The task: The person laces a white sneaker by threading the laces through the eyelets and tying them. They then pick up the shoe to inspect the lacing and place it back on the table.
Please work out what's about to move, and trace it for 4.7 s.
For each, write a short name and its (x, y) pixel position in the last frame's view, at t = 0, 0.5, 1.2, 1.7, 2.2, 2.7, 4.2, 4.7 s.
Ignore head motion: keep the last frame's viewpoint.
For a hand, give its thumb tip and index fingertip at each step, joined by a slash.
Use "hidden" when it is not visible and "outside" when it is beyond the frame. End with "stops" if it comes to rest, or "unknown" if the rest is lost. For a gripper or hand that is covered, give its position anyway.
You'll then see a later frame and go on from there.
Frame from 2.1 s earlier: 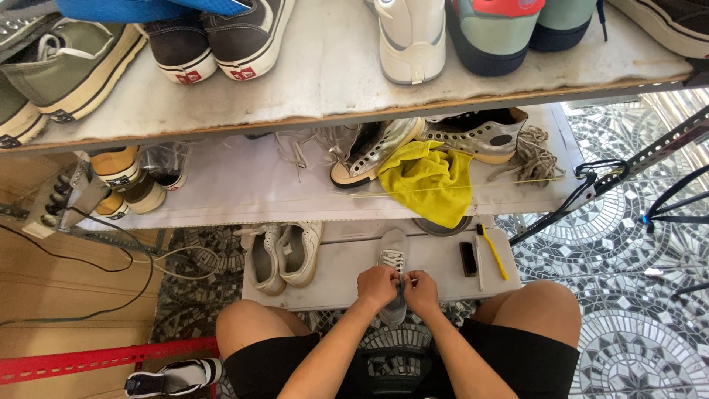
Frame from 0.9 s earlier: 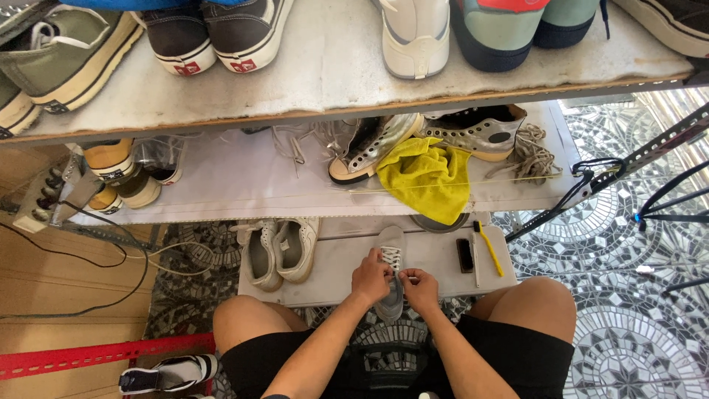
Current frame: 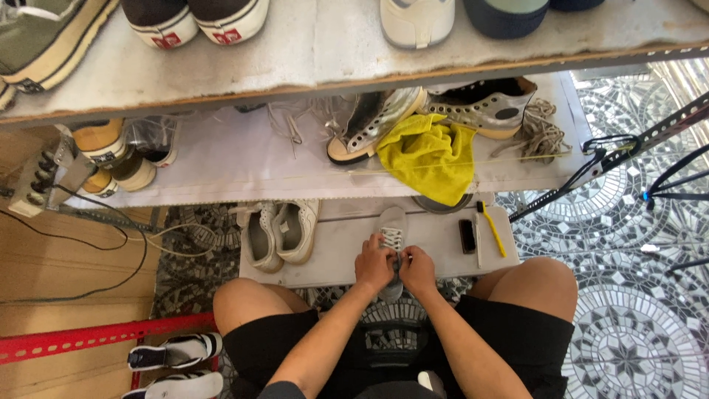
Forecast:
left hand: (394, 259)/(393, 259) (394, 257)/(390, 258) (382, 249)/(377, 252) (376, 221)/(366, 231) (385, 226)/(376, 234) (371, 225)/(364, 229) (373, 228)/(375, 220) (368, 227)/(370, 222)

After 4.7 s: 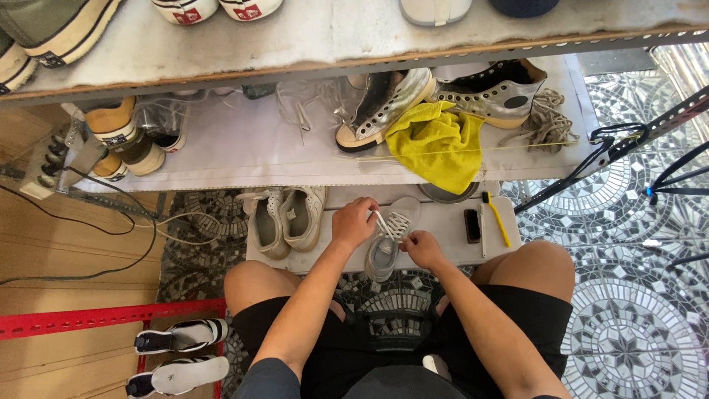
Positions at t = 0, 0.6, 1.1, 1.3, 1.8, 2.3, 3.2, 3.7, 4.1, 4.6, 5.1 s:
left hand: (374, 214)/(376, 209) (368, 219)/(370, 215) (377, 224)/(374, 221) (378, 226)/(375, 223) (374, 224)/(370, 223) (375, 236)/(361, 227) (380, 243)/(372, 245) stops
right hand: (403, 237)/(402, 245) (416, 251)/(415, 261) (402, 234)/(398, 253) (397, 240)/(403, 252) (402, 245)/(404, 251) (404, 255)/(402, 263) (423, 263)/(425, 269) (408, 248)/(411, 246) (396, 242)/(399, 249) (414, 259)/(418, 266) (407, 256)/(411, 252)

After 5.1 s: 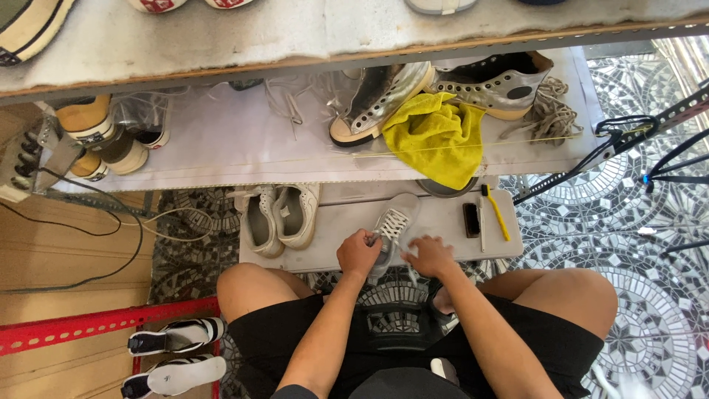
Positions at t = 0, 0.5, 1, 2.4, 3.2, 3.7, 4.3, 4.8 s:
white and light blue sneaker with white laces: (391, 231) (389, 234) (388, 234) (395, 243) (384, 254) (384, 246) (388, 237) (389, 235)
left hand: (380, 239)/(373, 238) (385, 243)/(374, 247) (369, 230)/(369, 234) (313, 244)/(313, 253) (279, 243)/(283, 259) (296, 213)/(299, 237) (334, 246)/(327, 254) (391, 258)/(391, 253)
right hand: (405, 253)/(409, 248) (399, 236)/(400, 243) (400, 240)/(403, 248) (456, 240)/(458, 248) (476, 234)/(475, 247) (458, 215)/(457, 229) (448, 229)/(467, 218) (404, 262)/(412, 250)

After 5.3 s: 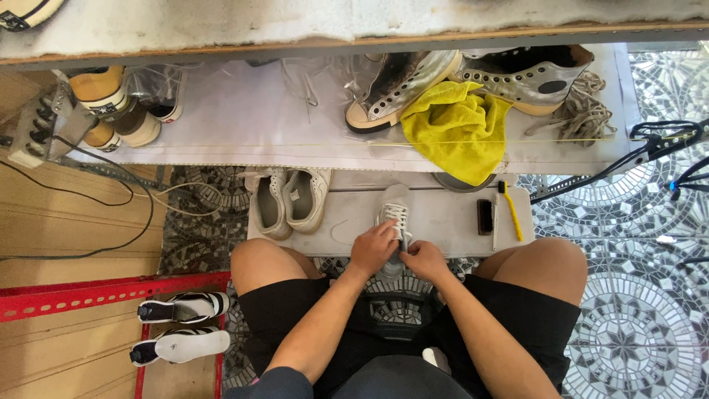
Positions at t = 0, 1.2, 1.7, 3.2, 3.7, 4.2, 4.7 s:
white and light blue sneaker with white laces: (394, 226) (407, 331) (404, 347) (396, 233) stops
left hand: (398, 238)/(392, 238) (356, 305)/(360, 312) (378, 292)/(378, 302) (397, 257)/(394, 235) (391, 247)/(391, 231) (388, 247)/(387, 227) (394, 251)/(383, 247)
right hand: (399, 253)/(407, 253) (475, 307)/(450, 276) (452, 352)/(432, 328) (406, 253)/(405, 228) (404, 248)/(410, 230) (400, 247)/(410, 249) (408, 249)/(414, 252)

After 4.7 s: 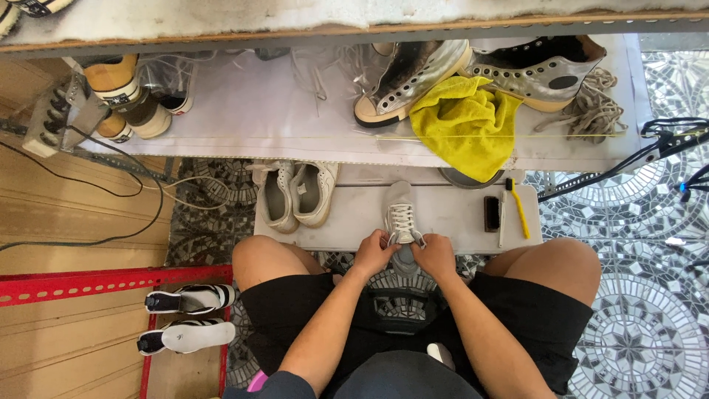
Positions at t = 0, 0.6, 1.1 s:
left hand: (399, 245)/(388, 241) (390, 233)/(387, 240) (357, 223)/(357, 233)
right hand: (413, 244)/(419, 247) (423, 227)/(423, 240) (469, 221)/(468, 235)

